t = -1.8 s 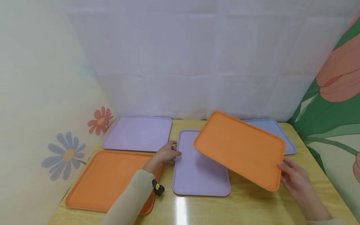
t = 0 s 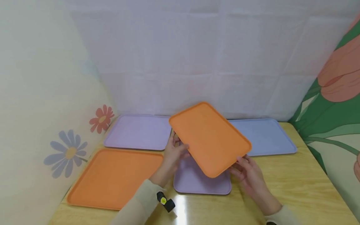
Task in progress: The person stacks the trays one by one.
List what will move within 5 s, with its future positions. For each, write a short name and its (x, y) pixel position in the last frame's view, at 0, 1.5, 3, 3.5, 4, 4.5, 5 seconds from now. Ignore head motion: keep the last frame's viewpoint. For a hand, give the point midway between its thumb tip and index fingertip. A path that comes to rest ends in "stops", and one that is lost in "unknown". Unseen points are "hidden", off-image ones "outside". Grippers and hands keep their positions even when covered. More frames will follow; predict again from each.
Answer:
orange tray: (209, 137) (208, 156) (203, 157) (203, 158) stops
left hand: (171, 137) (170, 140) (169, 144) (169, 145) (168, 147) stops
right hand: (226, 154) (221, 142) (214, 148) (213, 149) (212, 150) (214, 149) (237, 137)

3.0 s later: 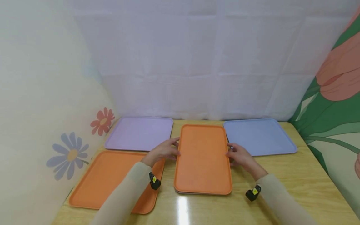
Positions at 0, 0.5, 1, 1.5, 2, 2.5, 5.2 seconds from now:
right hand: (214, 148) (213, 149) (212, 150) (214, 149) (237, 137) (261, 134) unknown

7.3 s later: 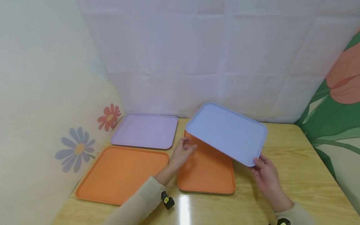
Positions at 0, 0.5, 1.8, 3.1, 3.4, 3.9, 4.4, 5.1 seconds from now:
blue tray: (227, 133) (217, 133) (211, 138) (211, 155) (209, 155) stops
left hand: (181, 141) (184, 143) (174, 137) (174, 141) (172, 140) (171, 142) stops
right hand: (241, 154) (230, 155) (228, 154) (222, 147) (221, 147) (219, 147) (218, 147) (218, 150)

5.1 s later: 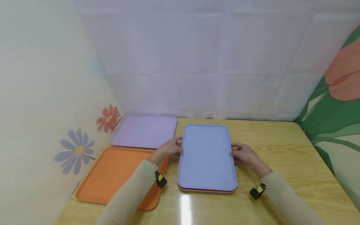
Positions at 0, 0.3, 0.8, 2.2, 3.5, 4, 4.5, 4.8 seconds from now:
orange tray: (121, 176) (121, 176) (121, 176) (121, 176) hidden (129, 180) (129, 173) (128, 170)
left hand: (171, 144) (170, 145) (164, 142) (103, 145) unknown

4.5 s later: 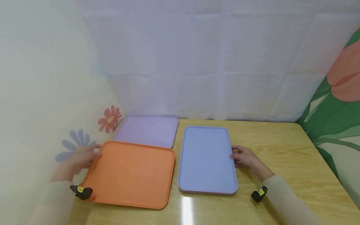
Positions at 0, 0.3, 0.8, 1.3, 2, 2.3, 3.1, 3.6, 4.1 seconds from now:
orange tray: (129, 174) (129, 171) (146, 155) (172, 143) (190, 140) (194, 140) (202, 152) (205, 159) (205, 157)
left hand: (93, 149) (89, 146) (101, 145) (124, 142) (144, 143) (149, 145) (159, 149) (167, 146) (169, 143)
right hand: (218, 151) (218, 152) (222, 147) (216, 145) (206, 147) (208, 144) (218, 143) stops

